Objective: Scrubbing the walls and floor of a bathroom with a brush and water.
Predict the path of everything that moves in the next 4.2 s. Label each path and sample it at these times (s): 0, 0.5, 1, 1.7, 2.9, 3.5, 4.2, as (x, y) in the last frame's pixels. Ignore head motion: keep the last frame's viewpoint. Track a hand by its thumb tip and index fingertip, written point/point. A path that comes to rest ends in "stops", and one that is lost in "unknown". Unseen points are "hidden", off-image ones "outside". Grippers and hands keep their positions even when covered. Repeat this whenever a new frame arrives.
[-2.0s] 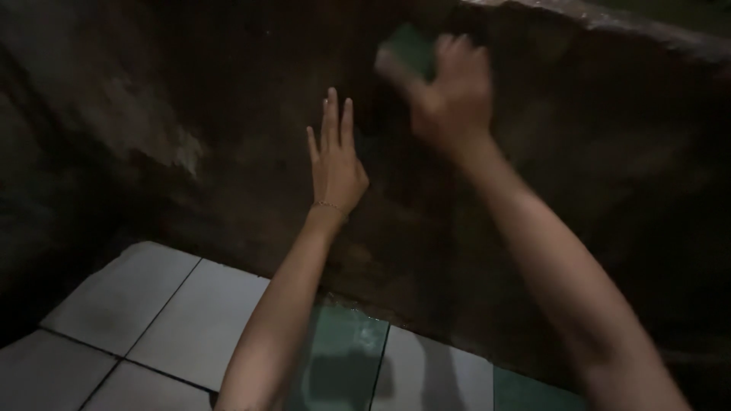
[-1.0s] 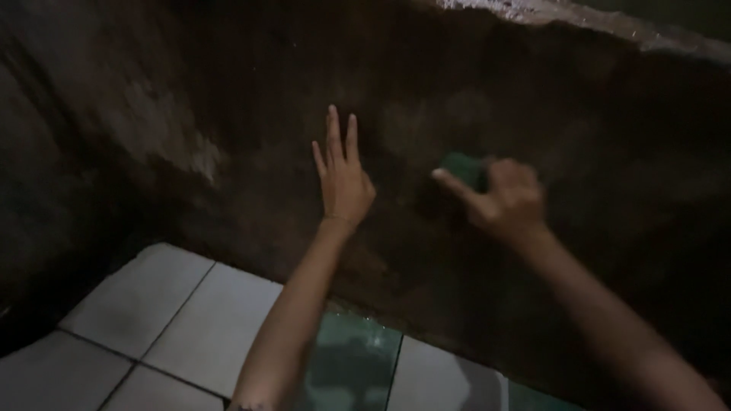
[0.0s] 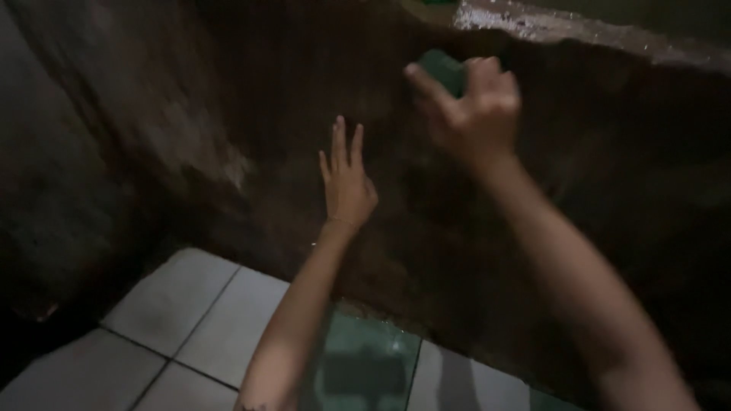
green scrub brush: (453, 79) (409, 108) (392, 169) (375, 139) (390, 62) (363, 138) (430, 87)
left hand: (353, 169)/(355, 118) (352, 175)/(343, 123) (346, 173)/(332, 120) (336, 174)/(324, 123) (337, 186)/(322, 137) (324, 182)/(308, 135) (330, 189)/(318, 145)
right hand: (417, 102)/(398, 83) (391, 127)/(364, 111) (377, 173)/(356, 163) (365, 154)/(339, 145) (370, 69)/(344, 50) (352, 154)/(323, 146) (393, 146)/(370, 133)

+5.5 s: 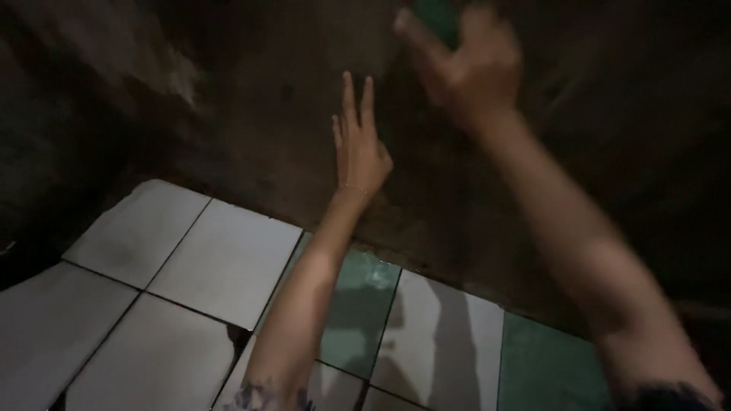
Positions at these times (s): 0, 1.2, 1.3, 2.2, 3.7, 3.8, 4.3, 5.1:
green scrub brush: (445, 23) outside outside (557, 44) outside (683, 17) (718, 14) (673, 58)
left hand: (369, 144)/(367, 80) (383, 64)/outside (388, 67)/outside (360, 83)/(336, 9) (440, 71)/outside (458, 71)/outside (466, 70)/outside (478, 86)/(482, 12)
right hand: (424, 40)/(398, 17) (466, 11)/outside outside (510, 54)/(489, 30) (596, 27)/outside (623, 35)/outside (663, 54)/(656, 27) (627, 84)/(623, 55)

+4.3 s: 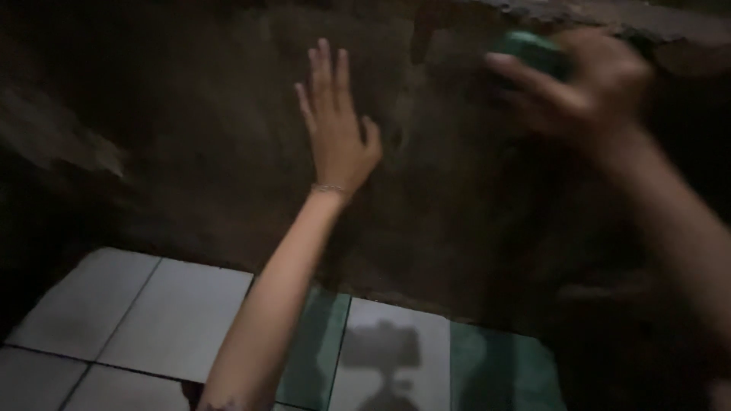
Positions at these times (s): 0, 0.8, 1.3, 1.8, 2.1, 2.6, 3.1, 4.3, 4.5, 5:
green scrub brush: (539, 58) (520, 94) (624, 68) (568, 63) (615, 41) (618, 21) (655, 32) (627, 59) (672, 70) outside
left hand: (358, 115)/(333, 49) (374, 128)/(356, 66) (398, 118)/(383, 70) (414, 103)/(404, 55) (439, 117)/(433, 52) (414, 112)/(403, 50) (418, 113)/(409, 51) (434, 119)/(425, 59) (469, 124)/(468, 64) (461, 124)/(463, 66)
right hand: (512, 91)/(494, 72) (494, 116)/(480, 94) (597, 87)/(605, 65) (542, 77)/(538, 54) (577, 45)/(608, 21) (586, 39)/(609, 7) (627, 60)/(632, 32) (602, 73)/(607, 53) (635, 68)/(676, 57) (704, 54)/(716, 45)

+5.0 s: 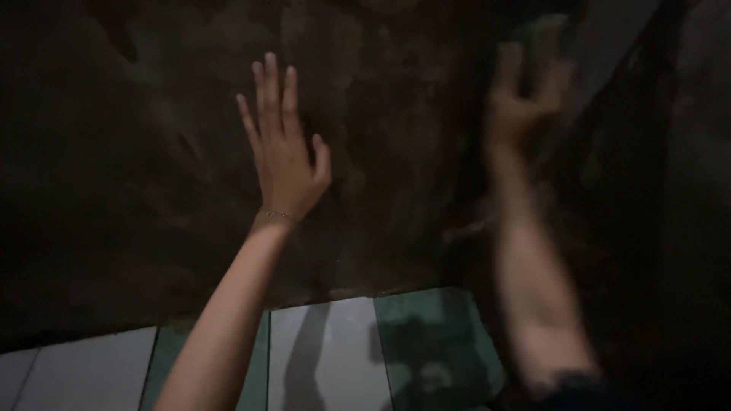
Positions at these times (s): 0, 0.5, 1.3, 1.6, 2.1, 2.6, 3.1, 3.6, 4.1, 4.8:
green scrub brush: (537, 50) (520, 34) (386, 77) (489, 68) (404, 75) (354, 70) (272, 98) (261, 148) (234, 194) (177, 78)
left hand: (311, 132)/(290, 70) (312, 127)/(291, 63) (312, 133)/(293, 67) (302, 132)/(279, 83) (260, 153)/(231, 107) (218, 189)/(181, 137) (196, 209)/(159, 156) (193, 209)/(154, 159) (182, 218)/(140, 168) (169, 215)/(121, 166)
right hand: (512, 53)/(521, 44) (481, 27)/(511, 5) (361, 81)/(369, 55) (462, 67)/(494, 52) (379, 89)/(375, 63) (330, 85)/(307, 63) (276, 125)/(255, 109) (254, 163)/(216, 160) (230, 205)/(196, 204) (173, 119)/(122, 106)

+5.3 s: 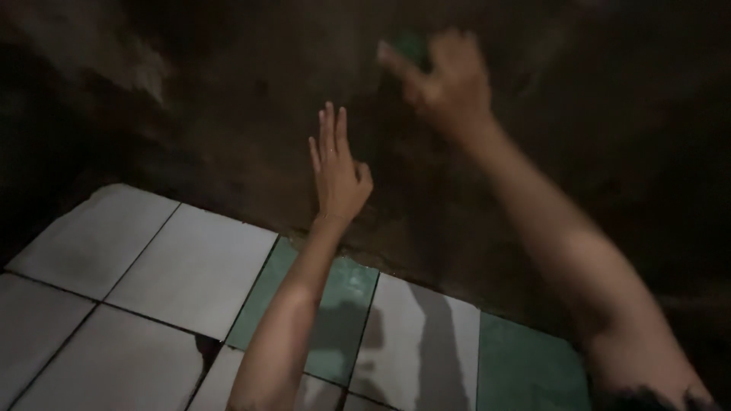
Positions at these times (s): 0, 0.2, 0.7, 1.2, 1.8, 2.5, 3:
green scrub brush: (420, 54) (402, 137) (406, 123) (403, 149) (342, 136) (304, 115) (280, 104)
left hand: (354, 164)/(339, 109) (349, 161)/(335, 107) (349, 172)/(331, 119) (399, 162)/(392, 148) (347, 130)/(312, 109) (315, 103)/(271, 90) (299, 98)/(262, 92)
right hand: (406, 73)/(378, 51) (386, 151)/(362, 139) (384, 134)/(357, 122) (396, 168)/(400, 136) (462, 154)/(428, 139) (396, 178)/(385, 172) (425, 175)/(409, 173)

